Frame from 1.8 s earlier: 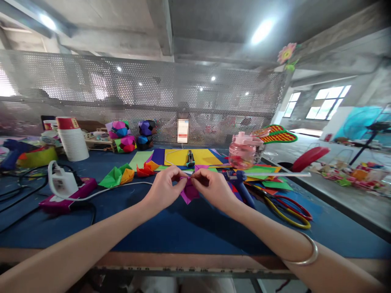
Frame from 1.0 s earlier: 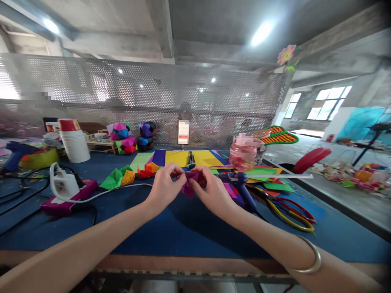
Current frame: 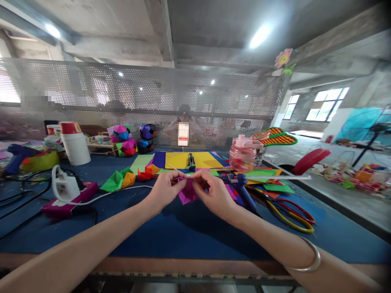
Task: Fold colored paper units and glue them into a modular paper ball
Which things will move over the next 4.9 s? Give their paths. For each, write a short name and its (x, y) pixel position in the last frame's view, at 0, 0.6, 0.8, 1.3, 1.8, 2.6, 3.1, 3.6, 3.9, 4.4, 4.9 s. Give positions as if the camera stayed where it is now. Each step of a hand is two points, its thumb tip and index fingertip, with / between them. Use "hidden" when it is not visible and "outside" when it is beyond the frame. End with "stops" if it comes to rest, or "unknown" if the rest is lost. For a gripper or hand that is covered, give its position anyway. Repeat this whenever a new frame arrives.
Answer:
purple folded paper unit: (188, 191) (187, 191) (188, 192) (190, 194) (190, 195) (190, 195) (188, 189) (188, 190) (189, 191) (184, 187) (180, 184)
left hand: (189, 181)/(190, 180) (184, 181)/(187, 181) (185, 180)/(188, 182) (187, 183)/(189, 184) (186, 185)/(188, 187) (188, 184)/(189, 184) (189, 185)/(186, 189) (187, 185)/(185, 191) (189, 186)/(186, 191) (188, 182)/(187, 187) (183, 179)/(183, 181)
right hand: (194, 184)/(191, 183) (190, 182)/(192, 184) (189, 184)/(188, 183) (195, 184)/(192, 188) (196, 185)/(194, 189) (194, 184)/(194, 188) (194, 185)/(194, 182) (196, 182)/(193, 186) (196, 180)/(194, 185) (234, 200)/(232, 203) (229, 189)/(234, 193)

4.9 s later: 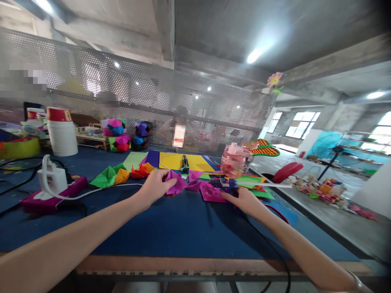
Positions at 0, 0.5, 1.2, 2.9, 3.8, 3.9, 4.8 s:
dark blue hot glue gun: (230, 187) (232, 168) (203, 187) (202, 187) (225, 175) (230, 176) (230, 186)
right hand: (220, 192)/(224, 196) (220, 171)/(218, 175) (195, 191)/(197, 187) (195, 190)/(199, 190) (215, 180)/(214, 177) (220, 179)/(218, 177) (237, 204)/(238, 210)

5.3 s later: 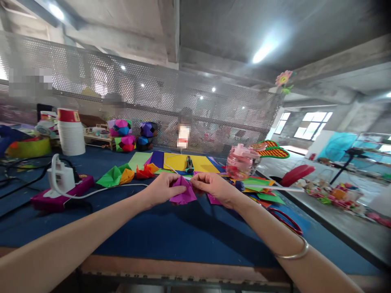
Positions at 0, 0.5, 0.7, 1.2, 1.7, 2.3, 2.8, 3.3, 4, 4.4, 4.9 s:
purple folded paper unit: (184, 191) (181, 199) (181, 201) (180, 209) (179, 211) (180, 211) (179, 212) (180, 205) (185, 185) (187, 189) (185, 195)
left hand: (189, 190)/(184, 192) (184, 202)/(181, 204) (184, 204)/(182, 205) (184, 210)/(183, 212) (181, 212)/(182, 213) (182, 209)/(181, 213) (183, 211)/(181, 214) (186, 204)/(182, 207) (189, 189)/(190, 186) (194, 193)/(193, 182) (192, 186)/(190, 185)
right hand: (189, 181)/(192, 187) (188, 195)/(189, 202) (188, 201)/(189, 204) (189, 209)/(190, 211) (185, 210)/(186, 212) (188, 210)/(186, 212) (187, 210)/(186, 213) (186, 202)/(188, 207) (188, 187)/(190, 200) (194, 187)/(194, 193) (192, 189)/(193, 195)

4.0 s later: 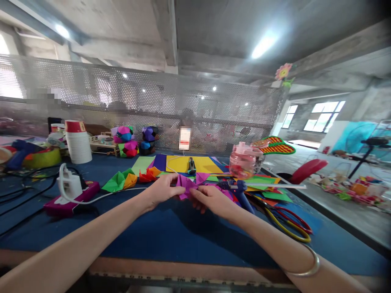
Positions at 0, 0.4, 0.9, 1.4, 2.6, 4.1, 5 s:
purple folded paper unit: (186, 187) (188, 191) (186, 196) (184, 196) (189, 202) (181, 191) (180, 190)
dark blue hot glue gun: (239, 188) (239, 188) (239, 188) (239, 188) (239, 188) hidden (211, 198)
left hand: (189, 190)/(190, 187) (194, 195)/(194, 184) (191, 187)/(191, 187) (187, 189)/(187, 188) (190, 195)/(192, 193) (183, 186)/(184, 187) (181, 187)/(173, 191)
right hand: (189, 189)/(192, 202) (195, 188)/(195, 195) (193, 191)/(195, 196) (191, 191)/(191, 192) (193, 188)/(192, 192) unknown

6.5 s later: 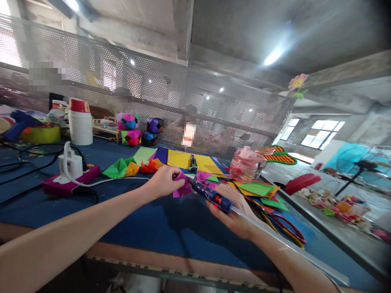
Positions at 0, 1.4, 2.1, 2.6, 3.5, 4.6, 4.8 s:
purple folded paper unit: (183, 186) (186, 185) (186, 195) (185, 198) (184, 198) (192, 184) (190, 185)
dark blue hot glue gun: (214, 198) (239, 190) stops
left hand: (184, 182)/(175, 184) (189, 183)/(185, 186) (193, 194)/(190, 195) (191, 195)/(188, 198) (188, 195)/(184, 197) (193, 179)/(192, 175) (188, 179)/(188, 176)
right hand: (209, 201)/(214, 204) (230, 209)/(237, 225) (195, 190)/(196, 195) (191, 193)/(194, 203) (194, 193)/(193, 201) (192, 189)/(196, 197) (194, 189)/(201, 198)

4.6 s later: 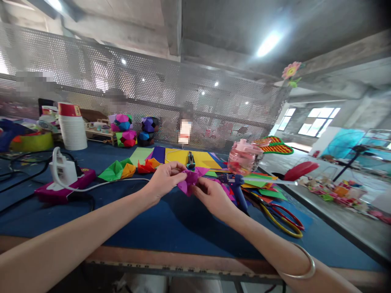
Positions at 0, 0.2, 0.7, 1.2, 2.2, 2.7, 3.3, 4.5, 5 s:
purple folded paper unit: (189, 181) (187, 182) (187, 182) (189, 183) (190, 183) (188, 193) (187, 189) (183, 180) (179, 178)
dark blue hot glue gun: (236, 183) (236, 183) (236, 183) (236, 183) (236, 183) (236, 183) hidden (230, 163) (213, 184)
left hand: (189, 176)/(188, 173) (184, 177)/(185, 174) (184, 177)/(184, 175) (191, 186)/(193, 175) (185, 180)/(186, 181) (193, 185)/(193, 188) (190, 184)/(190, 187) (186, 174)/(188, 178) (184, 174)/(183, 177)
right hand: (189, 186)/(194, 193) (191, 186)/(198, 194) (192, 186)/(198, 195) (197, 184)/(198, 188) (196, 183)/(198, 184) (196, 184)/(194, 186) (207, 178)/(202, 181) (219, 168)/(219, 175) (205, 190)/(205, 180)

